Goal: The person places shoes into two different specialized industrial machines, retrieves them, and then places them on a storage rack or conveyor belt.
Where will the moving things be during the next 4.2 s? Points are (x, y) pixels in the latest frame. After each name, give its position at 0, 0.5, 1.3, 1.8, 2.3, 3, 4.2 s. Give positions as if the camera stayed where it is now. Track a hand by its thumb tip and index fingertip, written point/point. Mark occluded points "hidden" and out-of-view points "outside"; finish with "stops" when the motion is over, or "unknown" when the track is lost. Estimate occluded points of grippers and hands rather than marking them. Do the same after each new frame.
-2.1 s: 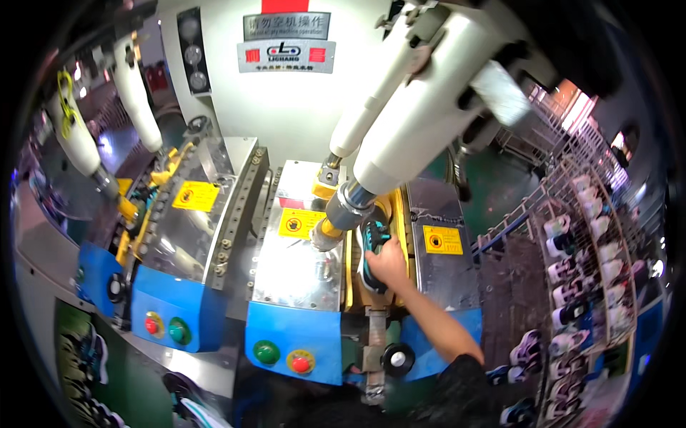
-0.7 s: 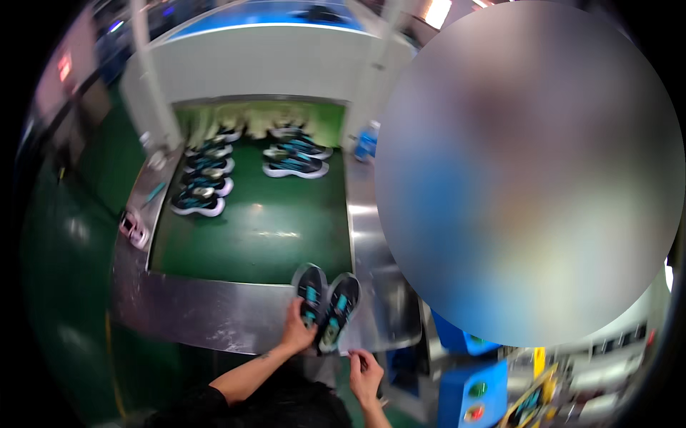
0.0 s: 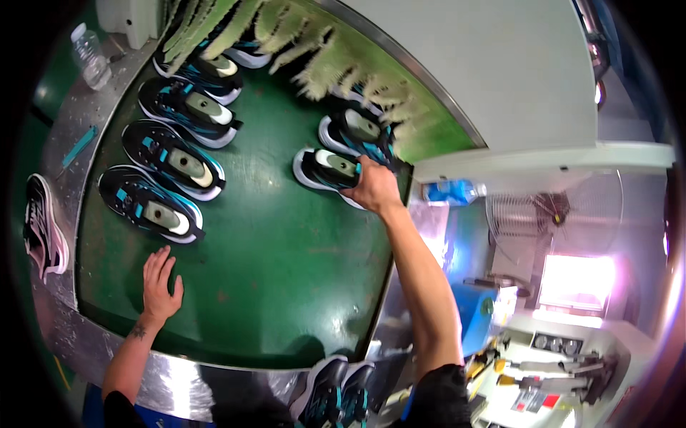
black and teal sneaker: (320, 393) (320, 393) (320, 393) (320, 393) (320, 393) (320, 393) outside
black and teal sneaker: (332, 174) outside (449, 419) (479, 394) (483, 342) (510, 364) hidden
black and teal sneaker: hidden (523, 404) (508, 363) (529, 350) (395, 313) outside outside
left hand: (172, 273)/(168, 253) (300, 384)/(308, 370) (484, 346)/(494, 323) (497, 320)/(494, 310) (326, 352)/(318, 329) outside/(407, 406) outside
right hand: (340, 193)/(355, 167) outside outside (469, 410)/(461, 404) (477, 335)/(480, 344) outside/(448, 418) outside

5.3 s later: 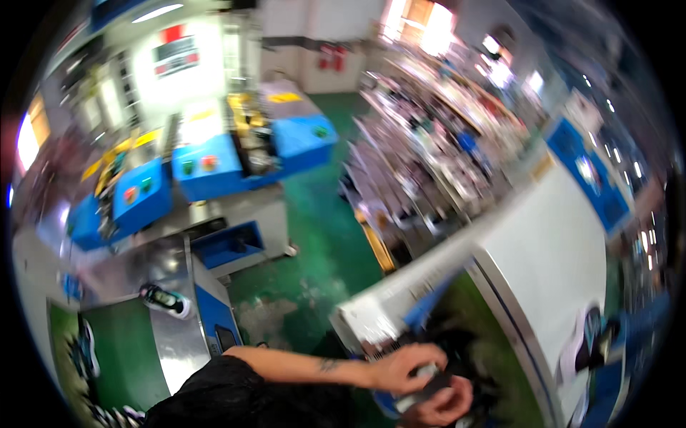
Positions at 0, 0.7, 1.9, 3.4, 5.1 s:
black and teal sneaker: (253, 131) (253, 131) (253, 131) (165, 308) (152, 342)
black and teal sneaker: (62, 341) (62, 341) (238, 239) (266, 151) hidden
left hand: (425, 372)/(442, 356) outside (223, 269)/(206, 252) (187, 316)/(196, 326) (140, 406)/(133, 408)
right hand: (449, 391)/(460, 390) outside/(144, 427) (263, 260)/(263, 251) (261, 154)/(272, 141) (81, 349)/(73, 334)

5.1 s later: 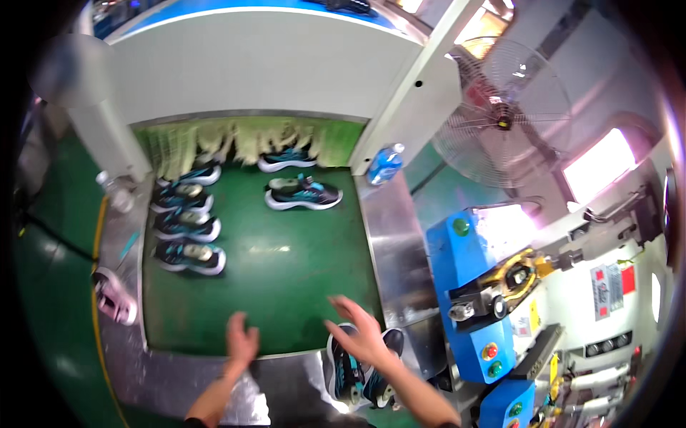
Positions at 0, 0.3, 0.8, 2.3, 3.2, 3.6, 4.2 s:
black and teal sneaker: (519, 276) (519, 276) (519, 276) (495, 253) (423, 278) (476, 372) outside
black and teal sneaker: (303, 194) (300, 187) (346, 362) (514, 297) (510, 270) (510, 280) (510, 280)
left hand: (257, 334)/(245, 317) (205, 301)/(201, 287) (262, 311)/(272, 326) (451, 254)/(450, 243) (353, 301)/(351, 288) (416, 392)/(407, 360) outside/(367, 424)
right hand: (329, 327)/(335, 299) (310, 197)/(310, 172) (343, 383)/(350, 347) (504, 324)/(494, 326) (498, 277)/(508, 276) (456, 395)/(468, 372) (372, 425)/(356, 411)

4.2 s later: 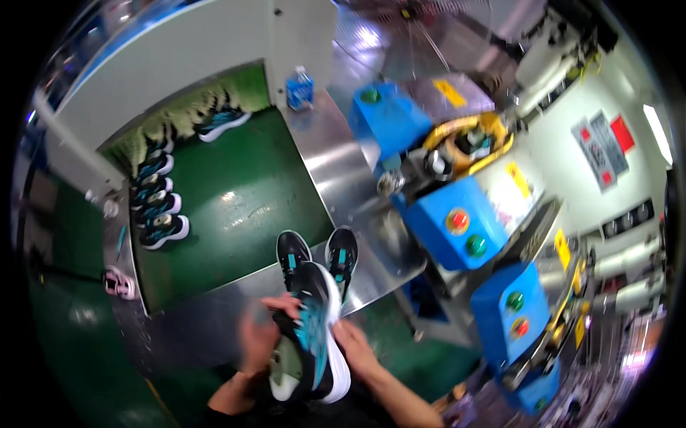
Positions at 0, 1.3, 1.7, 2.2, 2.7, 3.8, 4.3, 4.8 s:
black and teal sneaker: (294, 260) outside outside hidden hidden hidden hidden hidden
black and teal sneaker: (309, 334) outside outside hidden hidden hidden hidden hidden
black and teal sneaker: hidden hidden hidden hidden hidden (564, 324) (560, 316) (499, 327)
black and teal sneaker: (164, 230) (164, 230) (164, 230) (164, 230) (164, 232) (515, 390) (523, 399) (549, 318)
left hand: (272, 323)/(284, 306) outside outside (198, 285)/(196, 277) (183, 301)/(181, 297) (522, 348)/(520, 315) (559, 316)/(557, 293) (448, 364)/(440, 327)
right hand: (330, 328)/(326, 318) outside outside (273, 288)/(288, 274) (179, 243)/(182, 223) (501, 417)/(507, 407) (501, 426)/(505, 420) (556, 313)/(556, 315)

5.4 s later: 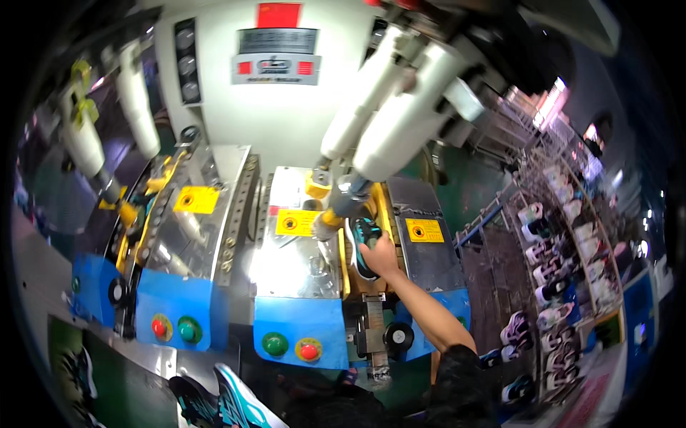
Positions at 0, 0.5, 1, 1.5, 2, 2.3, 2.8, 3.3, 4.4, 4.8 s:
black and teal sneaker: (244, 401) (222, 411) outside outside stops
black and teal sneaker: hidden hidden hidden (154, 246) (154, 246) (154, 246) (154, 246) (147, 255) (129, 416) outside
black and teal sneaker: (85, 372) (85, 372) (85, 372) (85, 372) (89, 401) outside outside (167, 407) (163, 249) (140, 269)
left hand: outside/(234, 427) outside outside outside outside unknown
right hand: (364, 246)/(383, 232) (239, 342)/(233, 320) outside outside/(138, 426) unknown

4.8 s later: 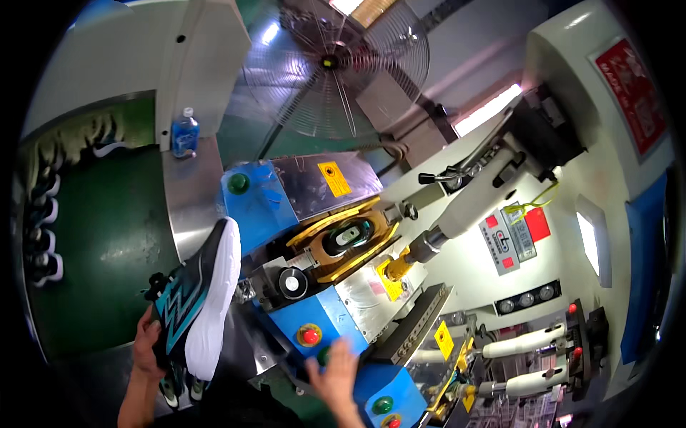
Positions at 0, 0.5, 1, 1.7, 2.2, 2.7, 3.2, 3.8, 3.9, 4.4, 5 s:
black and teal sneaker: (171, 389) (171, 389) (168, 370) hidden hidden hidden hidden hidden hidden hidden hidden
black and teal sneaker: (198, 302) outside (100, 413) hidden hidden hidden hidden hidden hidden hidden hidden
black and pink sneaker: hidden hidden hidden hidden hidden hidden hidden hidden (61, 332) outside outside
left hand: (157, 326)/(160, 303) outside (64, 372)/(74, 368) unknown
right hand: (310, 363)/(338, 340) (285, 425)/(245, 416) (169, 391)/(195, 375) unknown

